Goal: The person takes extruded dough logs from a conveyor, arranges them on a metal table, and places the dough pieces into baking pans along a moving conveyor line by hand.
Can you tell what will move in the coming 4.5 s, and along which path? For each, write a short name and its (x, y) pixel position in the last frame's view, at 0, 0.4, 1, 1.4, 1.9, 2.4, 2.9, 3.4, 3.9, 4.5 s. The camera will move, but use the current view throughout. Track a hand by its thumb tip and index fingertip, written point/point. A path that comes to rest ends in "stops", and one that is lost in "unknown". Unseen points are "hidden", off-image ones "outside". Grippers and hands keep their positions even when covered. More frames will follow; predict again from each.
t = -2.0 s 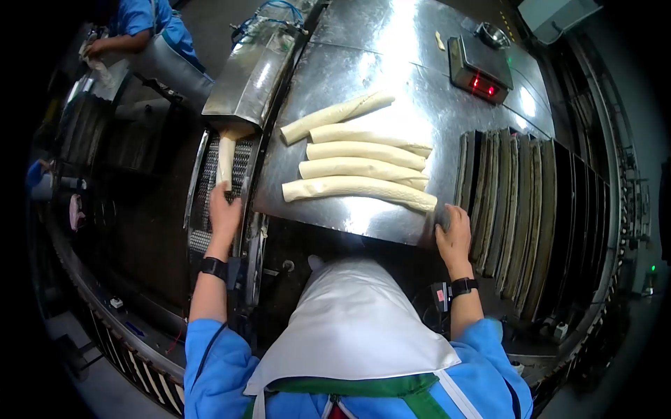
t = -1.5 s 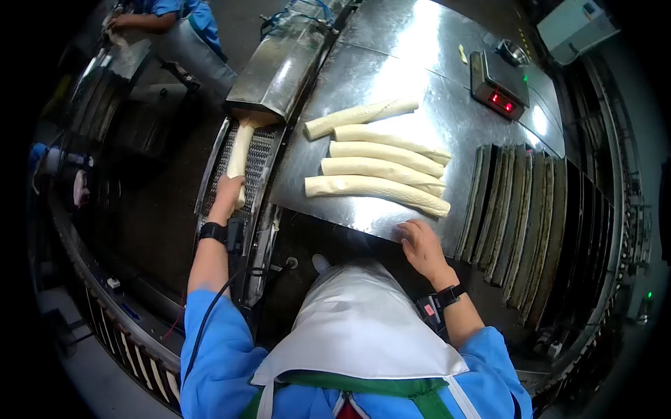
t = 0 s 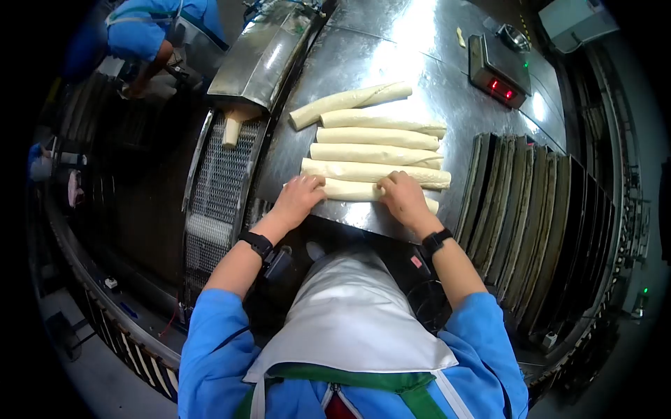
short pale dough log: (377, 137) (377, 137) (377, 137) (377, 137) (364, 124) (374, 114) (509, 36) (505, 50) (502, 52) (485, 6)
pale dough log: (376, 154) (366, 144) (360, 160) (372, 127) stops
long pale dough log: (375, 172) (375, 172) (346, 184) (355, 155) stops
long creased dough log: (356, 191) (355, 181) (345, 199) (346, 214) (352, 166) stops
pale dough log: (233, 131) (233, 131) (233, 131) (233, 131) (207, 181) (317, 180) (360, 179) (349, 181) stops
pale dough log: hidden hidden hidden hidden hidden (243, 122) (243, 122) (243, 122) (243, 122) (211, 167)
left hand: (319, 200)/(322, 196) (296, 184)/(301, 176) (272, 169)/(270, 158) (294, 208)/(300, 198) (215, 216)/(197, 204) (321, 181)/(322, 180) (327, 182)/(330, 187) (244, 172)/(239, 168) (188, 181)/(179, 175) (205, 202)/(200, 200)
right hand: (384, 196)/(383, 183) (409, 161)/(413, 148) (415, 235)/(394, 199) (399, 230)/(402, 215) (404, 140)/(406, 126) (395, 115)/(395, 107) (513, 45)/(515, 41) (508, 45)/(516, 41) (543, 50)/(540, 52) (485, 7)/(485, 11)

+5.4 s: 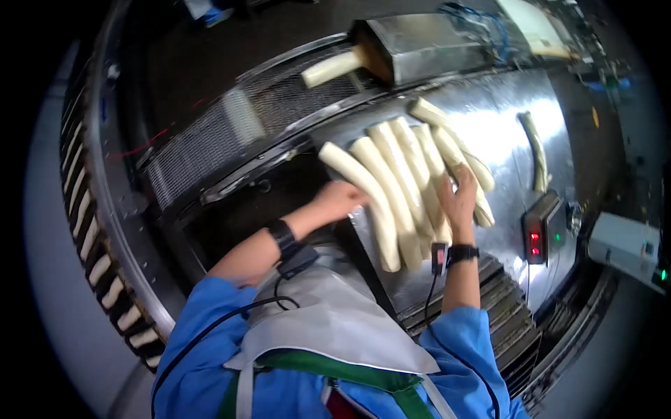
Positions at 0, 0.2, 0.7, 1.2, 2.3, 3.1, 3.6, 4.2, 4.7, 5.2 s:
tapered pale dough log: (461, 171) (466, 172) (475, 167) (361, 191) (407, 168) stops
pale dough log: (373, 199) (381, 191) (405, 175) stops
long pale dough log: (333, 68) (333, 68) (333, 68) (333, 68) (226, 104) (338, 148) (366, 167) (379, 152) (381, 159) (381, 159)
long pale dough log: hidden hidden hidden hidden (354, 70) (354, 70) (354, 70) (354, 70) (354, 70) (248, 121)
left hand: (368, 201)/(361, 199) (356, 177)/(348, 173) (423, 135)/(436, 165) (363, 146)/(361, 148) (217, 158)/(217, 133) (206, 120)/(227, 114) (213, 185)/(214, 183) (136, 143)/(140, 133) unknown
right hand: (446, 179)/(462, 165) (471, 186)/(483, 176) (476, 174)/(467, 157) (382, 256)/(388, 245) (399, 215)/(414, 187) (368, 185)/(383, 170) (389, 194)/(404, 173) (400, 174)/(412, 152) (386, 180)/(400, 151) (389, 198)/(410, 172)

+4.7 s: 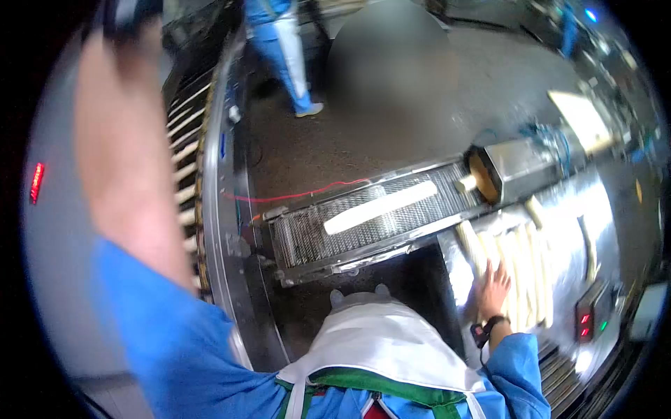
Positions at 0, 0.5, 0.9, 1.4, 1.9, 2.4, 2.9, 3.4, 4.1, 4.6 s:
long pale dough log: (380, 206) (359, 210) (336, 225) (313, 245) (408, 246) (468, 274) (475, 260) (487, 267) stops
long pale dough log: (468, 183) (468, 183) (468, 183) (468, 183) (468, 183) (468, 183) (362, 212) (345, 225) (317, 241) (461, 242)
left hand: outside (323, 248)/(313, 226) (318, 253)/(315, 234) (320, 272)/(322, 263) (324, 208)/(370, 226) (339, 239)/(341, 227) (322, 248)/(317, 226) (313, 258)/(310, 244) (313, 267)/(316, 266) (397, 214)/(425, 224)
right hand: (478, 284)/(492, 260) (480, 299)/(499, 279) (479, 303)/(482, 279) (390, 287)/(385, 257) (415, 284)/(417, 269) (462, 299)/(480, 291) (481, 275)/(499, 254) (477, 314)/(498, 297) (440, 307)/(452, 284) (445, 274)/(451, 268)

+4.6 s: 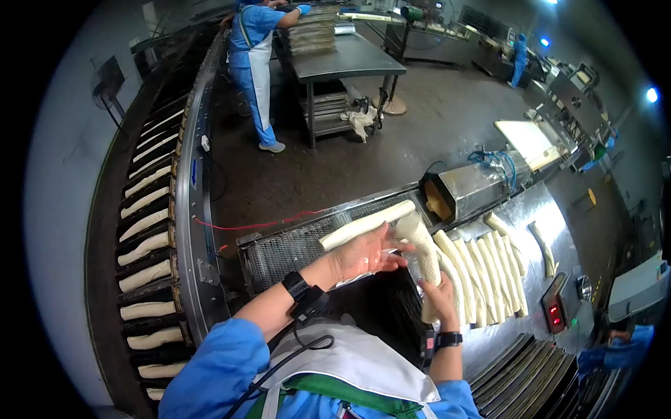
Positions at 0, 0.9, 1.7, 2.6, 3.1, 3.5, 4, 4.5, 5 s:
long pale dough log: (427, 257) (440, 275) stops
long pale dough log: (366, 224) (340, 236) (300, 253) (499, 315) (481, 337) (492, 327) (493, 335) (496, 343) (496, 343)
long pale dough log: (432, 205) (432, 205) (432, 205) (432, 205) (346, 232) (341, 237) (336, 259) (470, 298) (509, 342)
long pale dough log: hidden hidden hidden (421, 214) (421, 214) (421, 214) (421, 214) (421, 214) (390, 224)
left hand: (387, 223)/(406, 233) (306, 265)/(304, 244) (302, 279)/(301, 275) (324, 265)/(325, 254) (309, 257)/(310, 244) (299, 270)/(300, 256) (302, 276)/(300, 272) (438, 319)/(453, 298) (340, 251)/(346, 226)
right hand: (420, 281)/(424, 276) (439, 306)/(465, 285) (407, 313)/(415, 294) (509, 311)/(504, 309) (485, 333)/(473, 331) (472, 327)/(479, 326) (471, 353)/(479, 352) (491, 285)/(472, 271) (472, 339)/(494, 344)

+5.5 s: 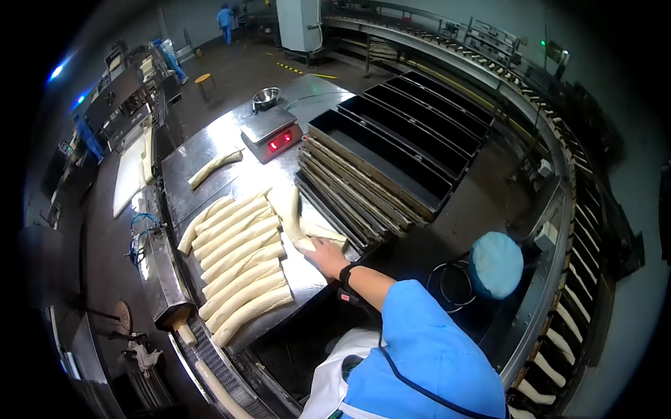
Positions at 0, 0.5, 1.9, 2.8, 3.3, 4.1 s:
long pale dough log: (291, 220) (290, 236) stops
long pale dough log: (220, 393) (235, 411) (216, 317) (268, 255) stops
long pale dough log: (186, 332) (186, 332) (186, 332) (234, 403) outside outside
left hand: (255, 413)/(241, 412) outside (277, 415)/(262, 400) outside outside outside
right hand: (313, 258)/(302, 250) (272, 301)/(257, 283) (219, 313)/(214, 309) (269, 310)/(243, 298) (273, 308)/(246, 298) (274, 309)/(247, 302)

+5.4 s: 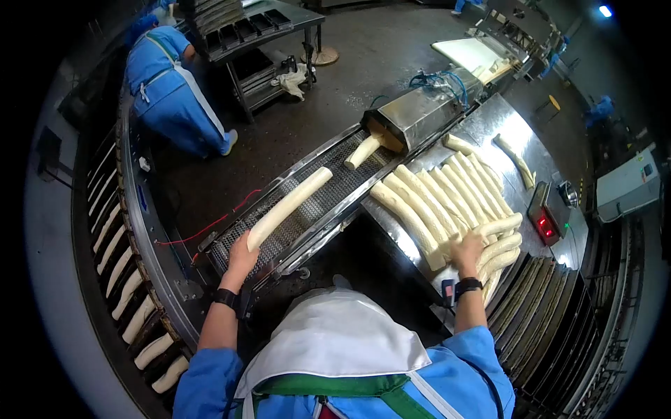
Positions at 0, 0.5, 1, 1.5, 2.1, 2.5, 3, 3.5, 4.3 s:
long pale dough log: (286, 206) (274, 222) (251, 237) (286, 246) (471, 180) (463, 203) (465, 206) (476, 196) (468, 192)
long pale dough log: (363, 152) (363, 152) (363, 152) (363, 152) (363, 152) (269, 214) (282, 222) (314, 206) (483, 199)
pale dough log: hidden hidden hidden hidden (356, 156) (356, 156) (356, 156) (356, 156) (338, 170)
left hand: (257, 246)/(250, 231) (254, 264)/(247, 245) (237, 273)/(227, 266) (287, 277)/(287, 266) (215, 285)/(206, 273) (254, 249)/(247, 232) (254, 263)/(245, 244) (269, 210)/(273, 214) (306, 203)/(302, 183)

